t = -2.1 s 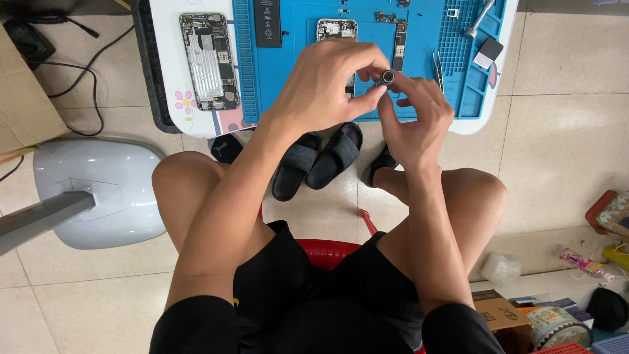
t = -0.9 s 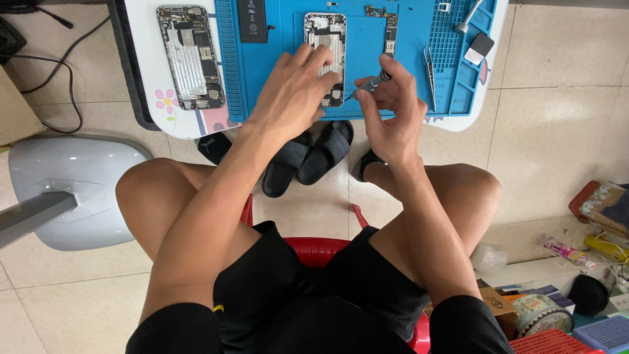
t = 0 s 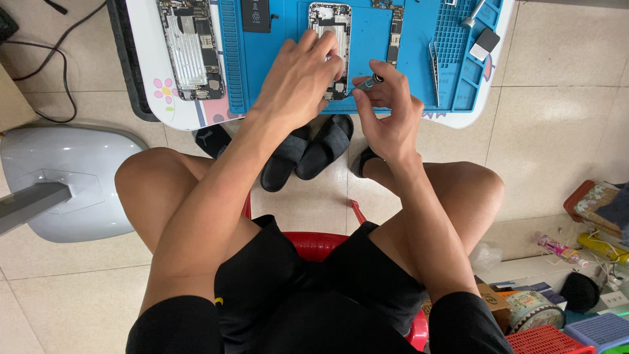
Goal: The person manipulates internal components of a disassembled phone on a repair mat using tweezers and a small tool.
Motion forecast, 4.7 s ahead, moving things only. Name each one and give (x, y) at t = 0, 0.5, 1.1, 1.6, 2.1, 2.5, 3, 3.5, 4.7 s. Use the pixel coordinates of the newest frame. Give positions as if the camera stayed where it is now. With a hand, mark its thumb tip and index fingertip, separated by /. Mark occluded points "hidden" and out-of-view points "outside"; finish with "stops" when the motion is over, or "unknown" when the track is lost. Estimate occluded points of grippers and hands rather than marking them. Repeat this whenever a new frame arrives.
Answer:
small gray precision screwdriver: (368, 85) (364, 87) (366, 92) (363, 96) (366, 93) (362, 93) (360, 92) (362, 91) (372, 103)
left hand: (324, 99)/(330, 76) (323, 99)/(333, 73) (319, 81)/(326, 80) (319, 79)/(333, 76) (316, 80)/(331, 78) (319, 81)/(334, 77) (316, 83)/(333, 77) (319, 90)/(333, 74) (323, 91)/(335, 75)
right hand: (356, 91)/(374, 66) (355, 94)/(368, 71) (363, 90)/(367, 78) (368, 98)/(361, 90) (370, 92)/(368, 82) (355, 93)/(362, 81) (362, 91)/(363, 75) (364, 87)/(367, 74) (353, 94)/(357, 96)

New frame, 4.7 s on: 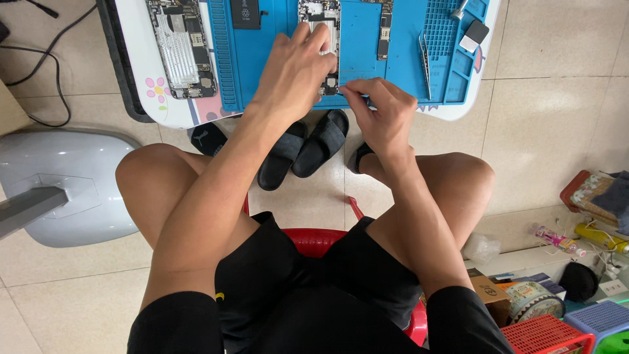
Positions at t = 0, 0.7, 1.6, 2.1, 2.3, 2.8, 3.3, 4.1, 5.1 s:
left hand: (314, 86)/(326, 70) (313, 74)/(324, 68) (311, 77)/(324, 67) (309, 73)/(320, 67) (308, 72)/(319, 71) (309, 76)/(319, 75) (314, 71)/(323, 70) (309, 82)/(324, 70) (310, 86)/(324, 70)
right hand: (343, 87)/(347, 89) (342, 78)/(351, 72) (341, 92)/(341, 87) (344, 84)/(382, 112) (346, 88)/(381, 116) (341, 88)/(376, 107) (343, 99)/(365, 99) (340, 95)/(353, 88) (332, 83)/(369, 82)

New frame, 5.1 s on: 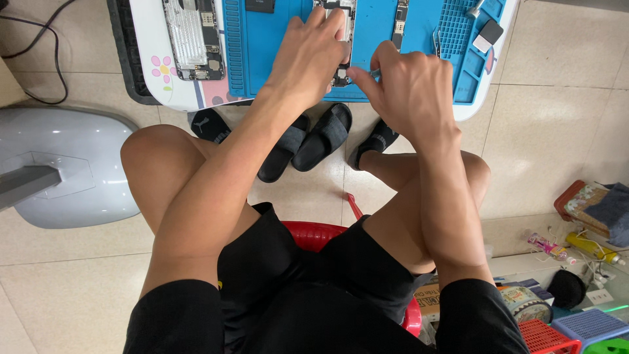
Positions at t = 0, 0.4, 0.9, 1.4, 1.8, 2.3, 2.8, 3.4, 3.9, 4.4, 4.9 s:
small gray precision screwdriver: (374, 76) (374, 77) (377, 77) (368, 74) (368, 79) (378, 80) (378, 81) (373, 85) (369, 84) stops
left hand: (321, 76)/(337, 60) (320, 70)/(338, 60) (320, 73)/(338, 60) (324, 75)/(337, 59) (320, 74)/(340, 59) (318, 67)/(337, 61) (320, 73)/(338, 61) (319, 72)/(337, 60) (319, 69)/(337, 62) (319, 69)/(338, 59) (321, 62)/(338, 58)
right hand: (348, 72)/(385, 74) (356, 79)/(385, 79) (355, 71)/(392, 87) (340, 74)/(377, 67) (356, 82)/(370, 76) (357, 79)/(389, 85) (358, 80)/(396, 96) (358, 79)/(386, 97) (356, 77)/(384, 95) (349, 77)/(380, 97) (351, 87)/(369, 84)

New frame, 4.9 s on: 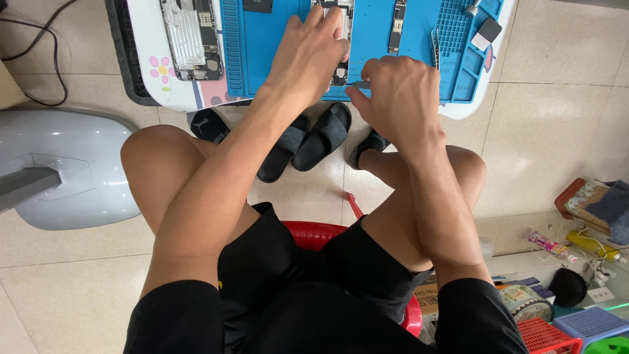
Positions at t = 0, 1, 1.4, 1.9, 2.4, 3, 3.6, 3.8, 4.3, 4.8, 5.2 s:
small gray precision screwdriver: (364, 85) (372, 77) (378, 76) (375, 76) (374, 76) (374, 76) (374, 77) (373, 77) (374, 77) (372, 78) (369, 83)
left hand: (319, 62)/(336, 58) (320, 75)/(335, 60) (318, 75)/(335, 60) (319, 72)/(335, 60) (320, 74)/(335, 60) (319, 76)/(337, 58) (319, 72)/(337, 57) (321, 69)/(338, 56) (321, 71)/(338, 58) (320, 72)/(336, 58) (319, 66)/(336, 57)
right hand: (349, 86)/(367, 83) (354, 71)/(365, 78) (359, 70)/(373, 77) (358, 71)/(369, 78) (357, 70)/(369, 78) (357, 72)/(369, 76) (358, 71)/(369, 77) (356, 72)/(369, 77) (358, 71)/(370, 77) (354, 74)/(369, 77) (348, 82)/(381, 86)

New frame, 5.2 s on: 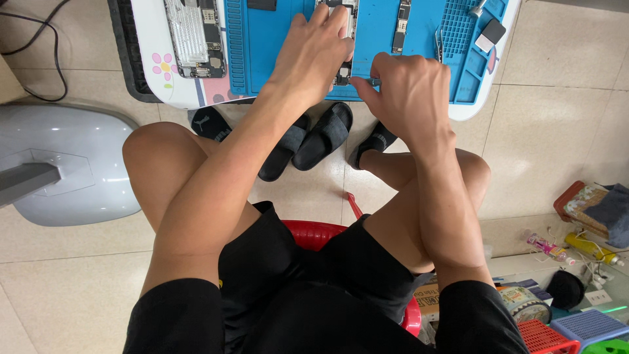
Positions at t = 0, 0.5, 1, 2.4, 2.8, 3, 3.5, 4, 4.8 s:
right hand: (351, 81)/(384, 85) (343, 69)/(377, 84) (363, 78)/(373, 75) (373, 81)/(367, 67) (368, 71)/(368, 58) (371, 76)/(369, 63) (374, 80)/(375, 74) stops

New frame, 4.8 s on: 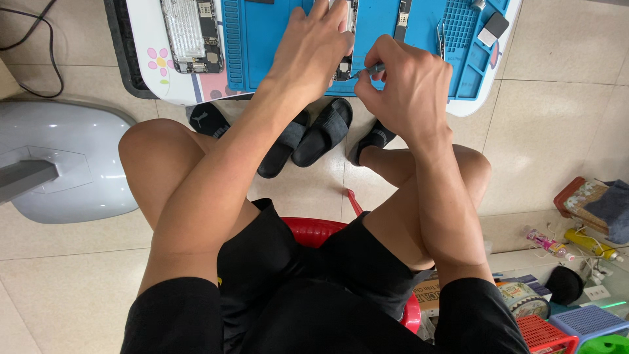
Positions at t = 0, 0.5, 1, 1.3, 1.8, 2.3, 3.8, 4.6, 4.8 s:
right hand: (370, 73)/(373, 68) (366, 66)/(365, 64) (367, 75)/(366, 70) (370, 74)/(367, 75) (371, 73)/(368, 73) (370, 74)/(369, 74) (353, 77)/(376, 68) (359, 73)/(388, 80) (366, 78)/(375, 67)

